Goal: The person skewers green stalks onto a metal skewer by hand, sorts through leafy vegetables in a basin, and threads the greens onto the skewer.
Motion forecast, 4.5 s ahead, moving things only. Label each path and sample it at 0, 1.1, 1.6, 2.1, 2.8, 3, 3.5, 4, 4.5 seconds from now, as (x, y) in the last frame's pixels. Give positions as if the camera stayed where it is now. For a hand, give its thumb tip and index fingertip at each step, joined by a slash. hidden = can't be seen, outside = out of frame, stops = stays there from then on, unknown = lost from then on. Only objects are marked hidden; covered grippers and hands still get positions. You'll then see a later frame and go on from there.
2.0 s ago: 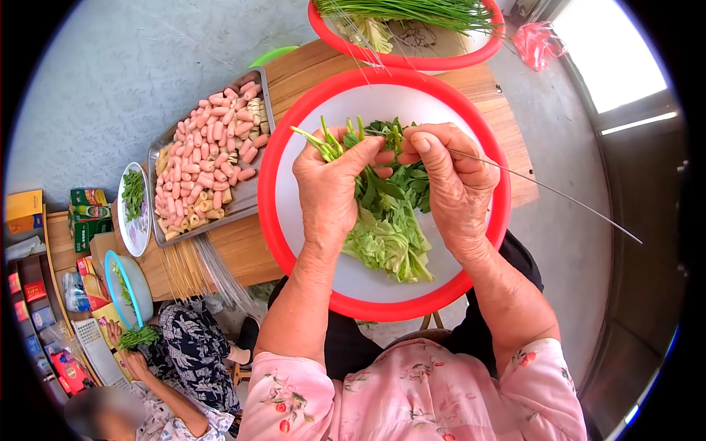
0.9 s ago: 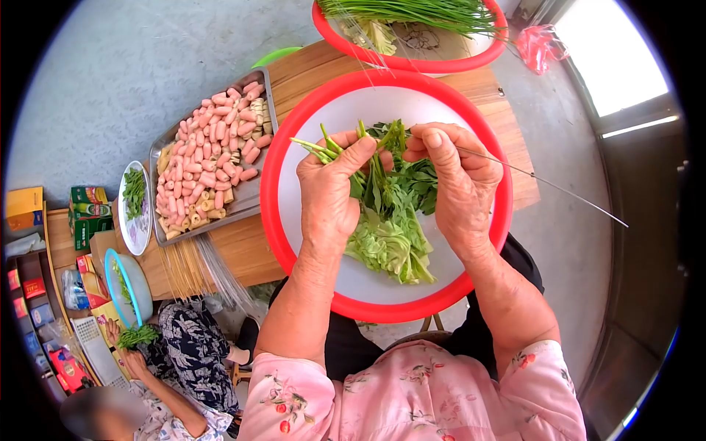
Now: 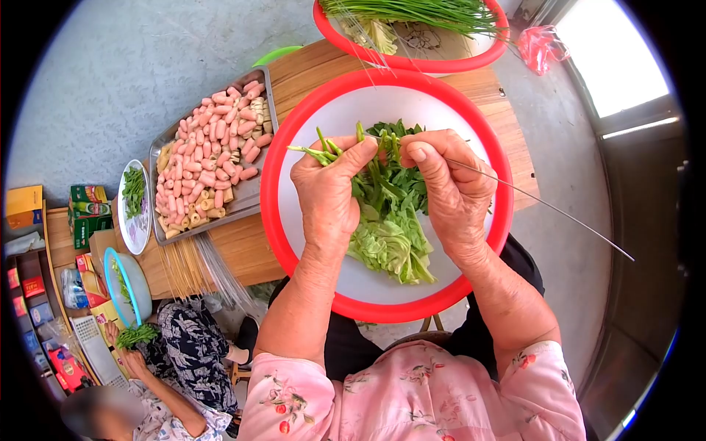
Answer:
thin metal skewer: (503, 182) hidden (498, 157) (481, 146) (489, 143) (498, 142) (504, 151) (502, 151) (497, 148)
left hand: (370, 143)/(364, 139) (363, 136)/(363, 131) (364, 139)/(364, 134) (375, 140)/(375, 136) (369, 147)/(356, 131) (366, 134)/(365, 129) (358, 133)/(365, 129) (363, 135)/(368, 136) (375, 140)/(381, 138)

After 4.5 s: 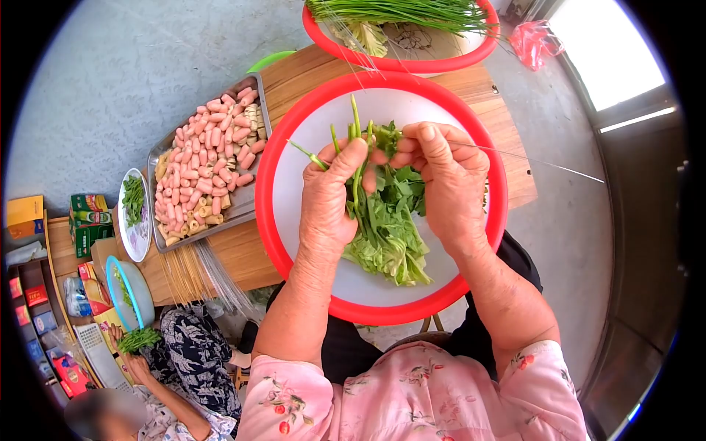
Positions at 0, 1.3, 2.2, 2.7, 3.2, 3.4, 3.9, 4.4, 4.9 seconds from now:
thin metal skewer: (485, 148) (458, 142) (478, 143) (480, 147) (482, 151) (469, 142) (463, 109) (483, 130) (480, 146)
bunch of leafy green stalks: (359, 180) (359, 181) (359, 181) (362, 182) (375, 181) (374, 179) (331, 190) (348, 181) (356, 182)
left hand: (362, 145)/(369, 142) (354, 146)/(354, 142) (352, 145)/(355, 133) (359, 149)/(360, 133) (374, 155)/(372, 138) (363, 143)/(366, 131) (283, 134)/(298, 138) (334, 140)/(334, 129) (353, 143)/(346, 135)
right hand: (423, 128)/(409, 131) (428, 122)/(407, 132) (435, 119)/(414, 126) unknown

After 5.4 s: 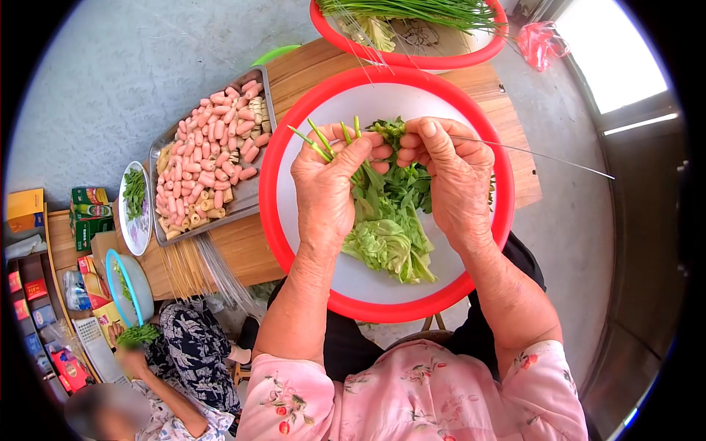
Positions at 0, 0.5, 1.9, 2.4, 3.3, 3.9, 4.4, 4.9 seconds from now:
thin metal skewer: (489, 142) (476, 129) (484, 143) (473, 140) (483, 143) (482, 143) (481, 147) (477, 147)
bunch of leafy green stalks: (366, 176) (368, 174) (369, 174) (380, 171) (385, 164) stops
left hand: (366, 138)/(356, 133) (364, 140)/(361, 132) (352, 129)/(357, 129) (365, 136)/(372, 129) (357, 130)/(369, 125) stops
right hand: (427, 122)/(412, 124) (425, 116)/(406, 119) (419, 127)/(411, 125) (418, 126)/(409, 128) (417, 128)/(409, 127) (418, 130)/(410, 126) (414, 132)/(407, 133) (411, 134)/(404, 133)

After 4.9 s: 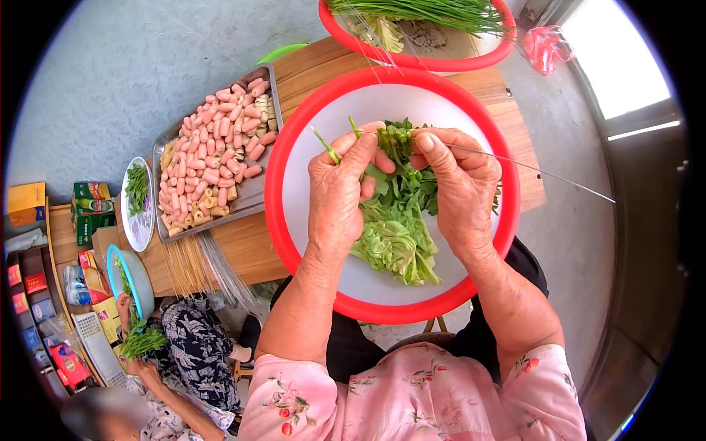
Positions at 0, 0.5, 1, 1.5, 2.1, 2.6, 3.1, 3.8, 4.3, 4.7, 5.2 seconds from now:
thin metal skewer: (489, 153) (473, 141) (475, 140) (482, 137) (486, 137) (503, 148) (499, 146) (493, 144) (476, 140) (472, 137) (469, 140)
bunch of leafy green stalks: (395, 168) (395, 165) (403, 161) (410, 155) (408, 158) (404, 159) (401, 161) (401, 162) (395, 162) (388, 166) (389, 169)
left hand: (371, 135)/(382, 129) (374, 135)/(378, 127) (343, 131)/(350, 134) (381, 139)/(352, 116) (356, 128)/(365, 117) (361, 129)/(375, 119) (374, 136)/(383, 123) (384, 139)/(385, 126) (383, 143)/(382, 126) (369, 139)/(371, 129) (369, 140)/(372, 133)
right hand: (424, 138)/(416, 136) (434, 129)/(421, 133) (449, 122)/(436, 129) (460, 118)/(448, 124) (455, 120)/(441, 125) (439, 129)/(428, 128) unknown

